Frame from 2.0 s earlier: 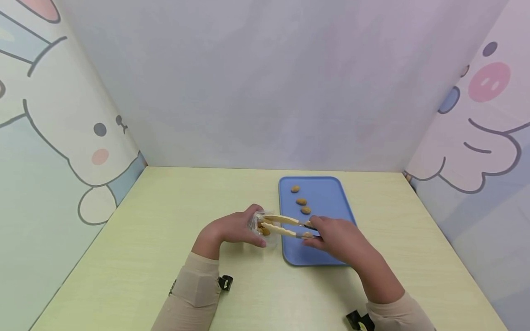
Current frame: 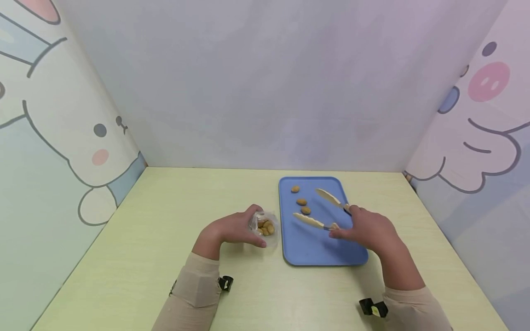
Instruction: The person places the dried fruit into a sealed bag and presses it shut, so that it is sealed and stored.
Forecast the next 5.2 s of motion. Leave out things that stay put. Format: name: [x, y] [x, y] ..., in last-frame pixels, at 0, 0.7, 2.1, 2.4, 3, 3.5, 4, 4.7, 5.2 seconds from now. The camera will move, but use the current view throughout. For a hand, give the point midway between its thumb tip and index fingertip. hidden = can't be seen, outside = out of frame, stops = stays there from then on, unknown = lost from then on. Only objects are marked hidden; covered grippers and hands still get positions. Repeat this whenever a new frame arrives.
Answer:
metal tongs with cream tips: [340, 218] [336, 222] [337, 224] [337, 223] [333, 217] [321, 220] [309, 228] [307, 231] [315, 225]
small tan dried fruit: [306, 211] [306, 211] [306, 210] [306, 210] [299, 202] [283, 206] [268, 216] [264, 221] hidden
right hand: [342, 225] [340, 232] [338, 234] [340, 235] [338, 231] [326, 236] [314, 242] [311, 244] [320, 240]

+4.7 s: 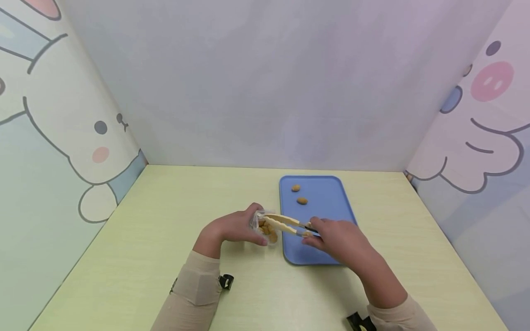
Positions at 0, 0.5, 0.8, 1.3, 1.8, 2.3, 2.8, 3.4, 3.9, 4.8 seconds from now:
clear zip bag: [265, 228] [266, 228] [265, 227] [264, 221] [260, 217] [261, 218] [262, 220] [264, 221] [265, 223] [267, 224]
metal tongs with cream tips: [307, 230] [316, 225] [327, 219] [339, 213] [343, 211] [343, 213] [340, 212] [344, 204] stops
left hand: [265, 231] [265, 231] [265, 229] [262, 221] [257, 212] [258, 214] [260, 216] [260, 218] [262, 220] [265, 225]
right hand: [311, 243] [320, 240] [328, 228] [341, 220] [345, 220] [346, 219] [345, 218] [347, 213] [348, 216] [351, 218]

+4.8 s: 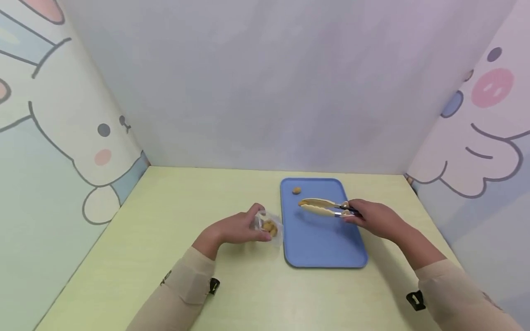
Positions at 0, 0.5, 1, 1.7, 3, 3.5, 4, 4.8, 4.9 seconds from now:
metal tongs with cream tips: [344, 210] [340, 220] [329, 221] [314, 221] [328, 213] [338, 201] [335, 200] [324, 202] [324, 202]
small tan dried fruit: [303, 203] [293, 216] [280, 217] [267, 222] hidden hidden hidden hidden hidden
right hand: [351, 221] [346, 232] [335, 234] [318, 230] [331, 220] [344, 211] [341, 206] [329, 211] [329, 211]

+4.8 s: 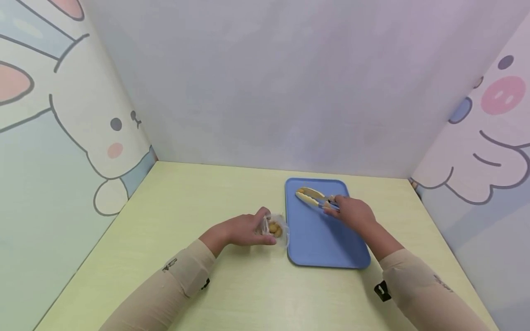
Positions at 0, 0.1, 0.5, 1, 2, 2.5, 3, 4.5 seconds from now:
metal tongs with cream tips: [329, 203] [329, 203] [330, 204] [330, 204] [337, 201] [338, 204] [341, 209] [333, 229]
small tan dried fruit: [301, 191] [301, 191] [302, 191] [304, 192] [304, 187] [306, 190] [305, 196] [292, 217]
right hand: [334, 212] [334, 212] [335, 213] [336, 214] [342, 211] [343, 214] [346, 219] [338, 241]

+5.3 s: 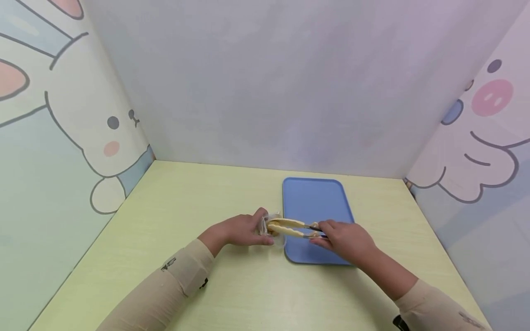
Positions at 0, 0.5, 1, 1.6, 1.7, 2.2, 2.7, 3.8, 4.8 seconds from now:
metal tongs with cream tips: [314, 231] [309, 230] [311, 231] [326, 231] [327, 232] [336, 232] [350, 234] [391, 228] [383, 236]
right hand: [319, 242] [313, 240] [315, 240] [330, 240] [331, 240] [338, 240] [352, 239] [400, 233] [388, 243]

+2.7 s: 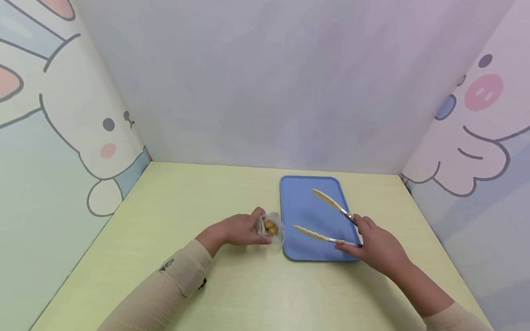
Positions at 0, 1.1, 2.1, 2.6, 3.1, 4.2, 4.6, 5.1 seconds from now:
clear zip bag: [270, 228] [270, 228] [271, 229] [270, 226] [271, 217] [279, 225] [280, 228] [280, 234]
metal tongs with cream tips: [346, 230] [387, 223] [379, 231] stops
left hand: [267, 233] [266, 234] [266, 233] [265, 229] [265, 218] [277, 212] [275, 212] [275, 216]
right hand: [349, 235] [396, 228] [385, 238] [387, 220] [346, 212] [302, 224] [305, 221] [307, 233]

